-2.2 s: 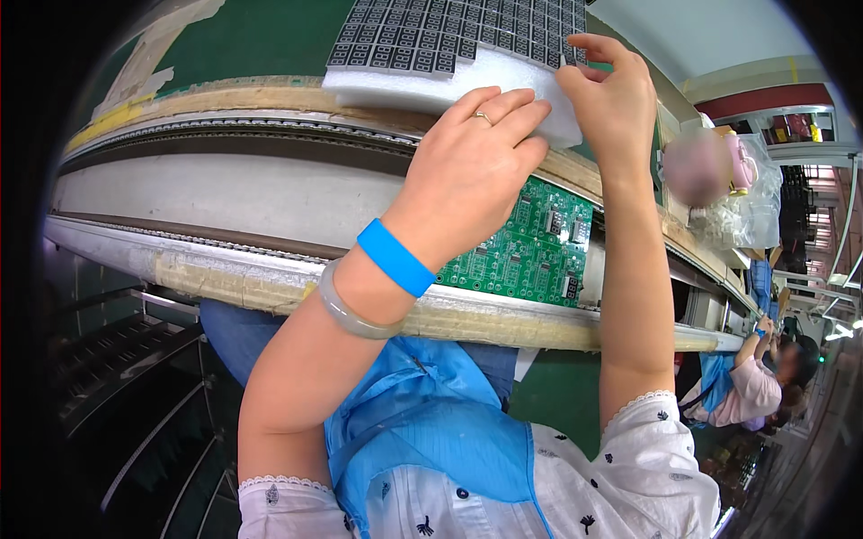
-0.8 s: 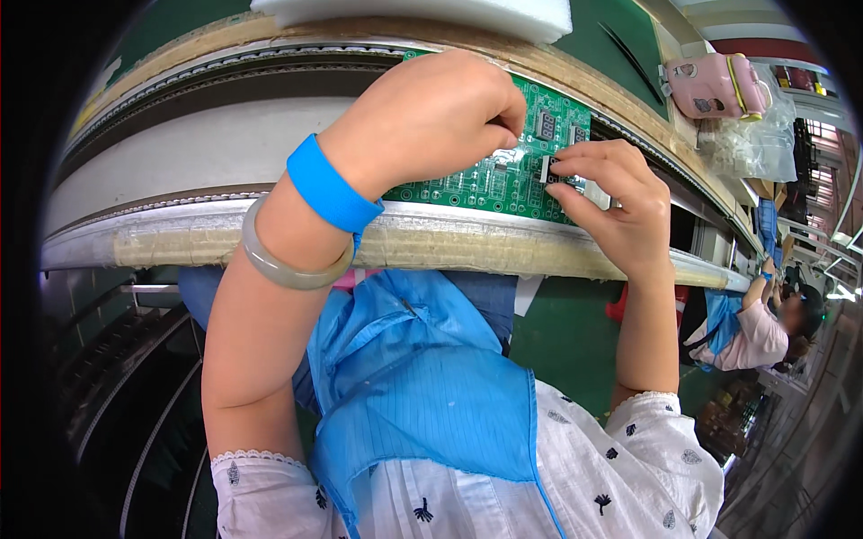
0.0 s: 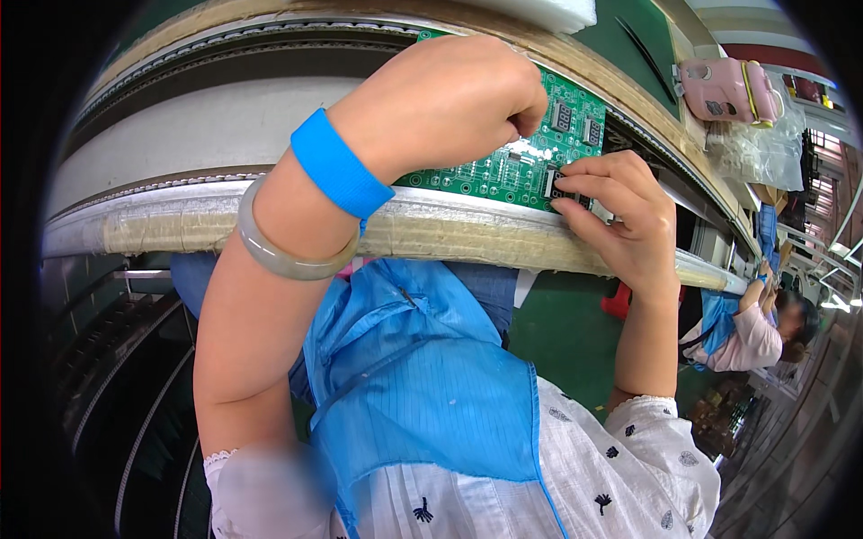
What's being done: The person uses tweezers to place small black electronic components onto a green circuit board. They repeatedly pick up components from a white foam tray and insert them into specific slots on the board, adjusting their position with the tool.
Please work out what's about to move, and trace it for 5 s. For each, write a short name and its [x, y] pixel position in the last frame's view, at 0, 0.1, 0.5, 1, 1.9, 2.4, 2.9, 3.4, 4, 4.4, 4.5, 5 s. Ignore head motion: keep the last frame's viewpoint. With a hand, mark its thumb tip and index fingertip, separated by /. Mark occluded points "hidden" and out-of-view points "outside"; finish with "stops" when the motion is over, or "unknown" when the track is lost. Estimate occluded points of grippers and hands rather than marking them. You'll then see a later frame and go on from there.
black seven-segment display: [554, 183] [553, 183] [553, 184] [553, 183] [522, 182] [522, 181] [518, 183] [523, 184] hidden hidden hidden hidden
left hand: [501, 125]/[511, 117] [501, 125]/[511, 117] [499, 125]/[510, 117] [519, 141]/[523, 123] [503, 196]/[526, 179] [499, 195]/[531, 180] [496, 196]/[526, 181] [501, 198]/[531, 184] [478, 190]/[510, 179] [486, 184]/[515, 177] [484, 181]/[510, 172] [495, 175]/[503, 162]
right hand: [561, 206]/[566, 184] [560, 204]/[565, 181] [560, 204]/[563, 184] [579, 211]/[592, 189] [526, 269]/[547, 222] [525, 271]/[544, 225] [527, 267]/[546, 227] [528, 265]/[545, 226] [513, 250]/[529, 233] [507, 229]/[531, 216] [508, 224]/[529, 214] [517, 217]/[535, 209]

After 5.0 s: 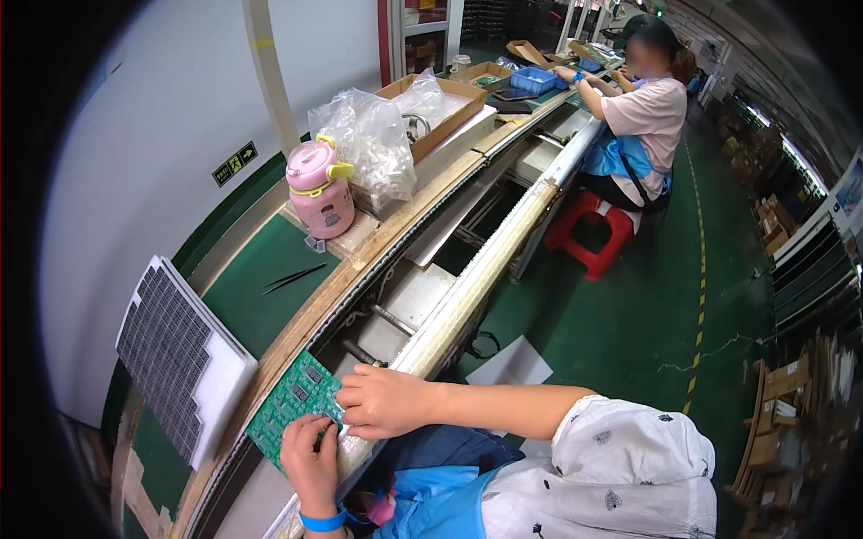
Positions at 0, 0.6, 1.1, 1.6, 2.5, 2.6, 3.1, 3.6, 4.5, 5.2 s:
black tweezers: [294, 278] [294, 278] [294, 278] [304, 309] [336, 387] stops
right hand: [356, 434]/[358, 420] [356, 431]/[361, 419] [312, 318]/[308, 310] unknown

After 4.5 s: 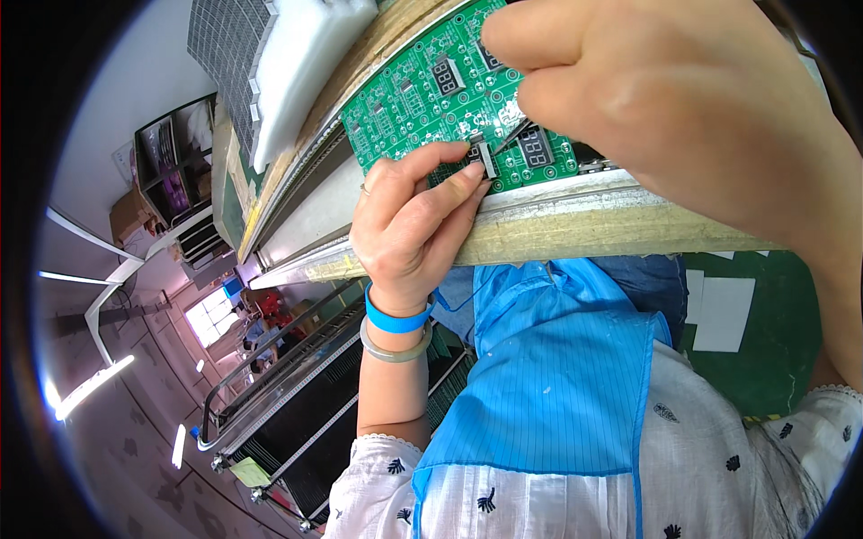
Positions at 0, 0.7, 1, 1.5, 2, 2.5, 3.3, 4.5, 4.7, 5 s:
black tweezers: [515, 133] [516, 139] [522, 136] [514, 152] [515, 142] [518, 137] [527, 129] hidden hidden hidden
left hand: [479, 185]/[476, 166] [478, 184]/[473, 166] [478, 185]/[475, 167] [477, 184]/[476, 167] [478, 184]/[474, 167] [479, 184]/[476, 166] [483, 184]/[480, 165] [285, 48]/[267, 33] [301, 26]/[275, 17] [295, 17]/[287, 7]
right hand: [563, 131]/[545, 109] [565, 132]/[550, 107] [568, 131]/[553, 106] [569, 132]/[557, 110] [568, 125]/[557, 105] [567, 113]/[555, 94] [553, 98]/[545, 83] outside outside outside

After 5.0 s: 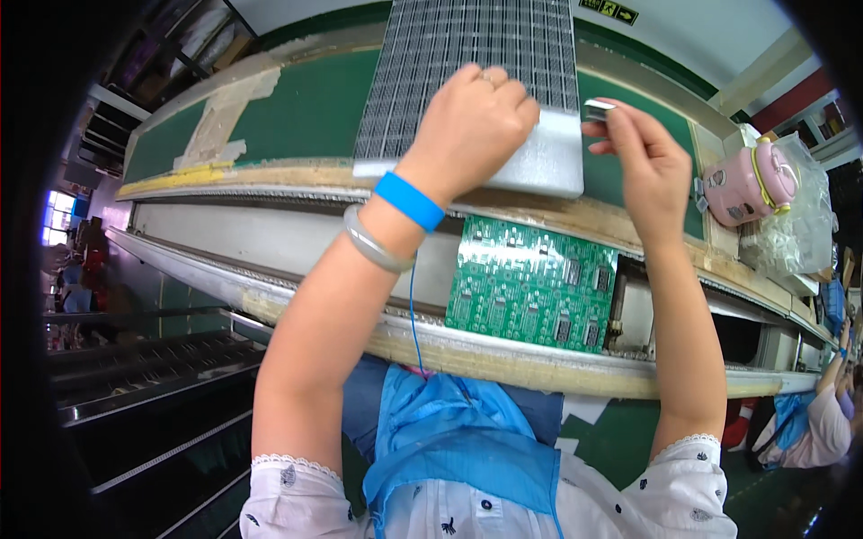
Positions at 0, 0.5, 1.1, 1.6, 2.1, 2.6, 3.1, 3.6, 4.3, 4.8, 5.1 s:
black seven-segment display: [597, 110] [601, 239] [543, 263] stops
black seven-segment display: hidden hidden hidden hidden hidden [586, 219] [562, 319] [528, 324] stops
left hand: [518, 120]/[525, 109] [533, 121]/[529, 111] [522, 110]/[522, 106] [531, 110]/[520, 112] [533, 100]/[543, 88] [586, 239]/[605, 200] [487, 354]/[470, 323] [479, 367]/[459, 337] [483, 371]/[460, 337] [507, 338]/[514, 322] [517, 335]/[527, 323]
right hand: [608, 115]/[595, 105] [605, 248]/[606, 229] [552, 277]/[553, 263] [556, 278]/[556, 262] [581, 125]/[580, 106] [607, 236]/[608, 196] [573, 333]/[576, 315] [546, 334]/[544, 323] [544, 333]/[545, 320] [605, 308]/[610, 301] [628, 296]/[633, 288]

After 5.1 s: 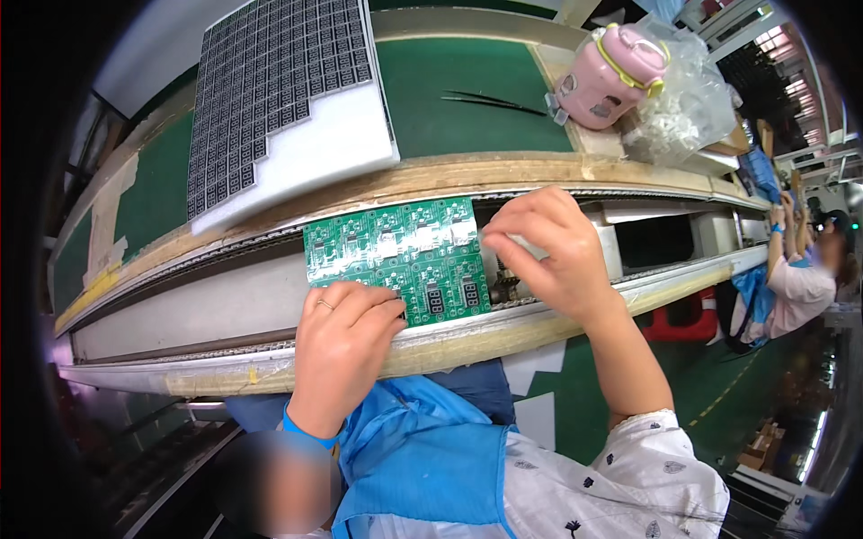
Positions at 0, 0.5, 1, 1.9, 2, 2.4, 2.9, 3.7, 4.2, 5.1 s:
black tweezers: [494, 102] hidden hidden hidden hidden hidden hidden hidden [456, 259] [497, 216]
left hand: [396, 324]/[397, 308] [383, 328]/[389, 311] [375, 332]/[387, 314] [377, 330]/[389, 311] [375, 329]/[389, 311] [379, 331]/[394, 312] [381, 332]/[395, 311] [380, 331]/[390, 315] [385, 340]/[391, 312] [391, 349]/[392, 314]
right hand: [496, 241]/[498, 231] [458, 362]/[456, 341] [457, 368]/[450, 345] [458, 373]/[449, 343] [458, 373]/[449, 343] [458, 375]/[448, 339] [459, 375]/[448, 338] [480, 95]/[476, 81] [466, 252]/[463, 237] [452, 311]/[459, 297]

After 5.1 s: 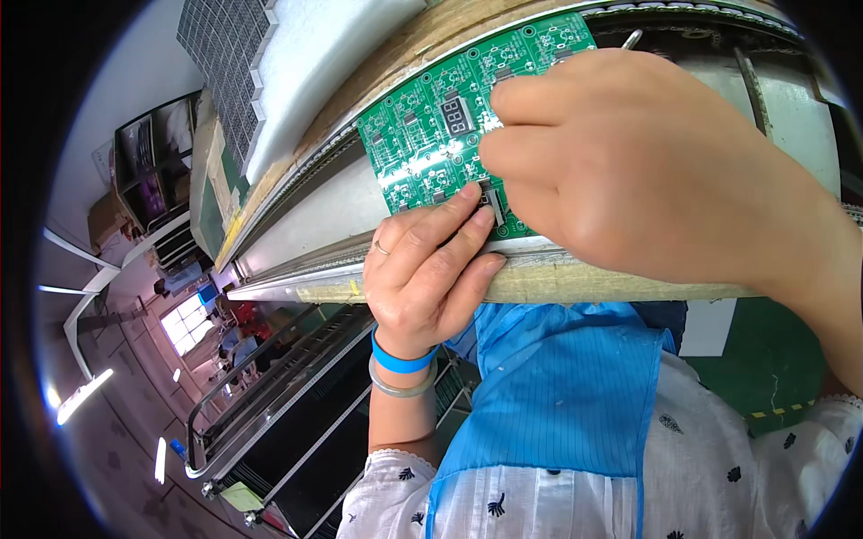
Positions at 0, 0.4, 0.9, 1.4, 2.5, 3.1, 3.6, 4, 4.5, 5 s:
black seven-segment display: hidden hidden hidden [303, 6] [392, 173] [459, 107] [460, 106] [462, 105] [463, 104] hidden
black tweezers: [630, 42] [502, 71] outside hidden outside stops
left hand: [496, 254]/[485, 211] [508, 255]/[494, 212] [526, 251]/[520, 201] [377, 123]/[307, 75] [348, 177]/[366, 98] [440, 234]/[421, 220] [441, 237]/[420, 224] [441, 239]/[420, 226] [443, 239]/[423, 225] [450, 241]/[427, 226]
right hand: [560, 220]/[570, 196] [562, 65]/[520, 40] outside [309, 5]/outside [405, 181]/[367, 167] [484, 120]/[454, 104] [483, 118]/[454, 101] stops

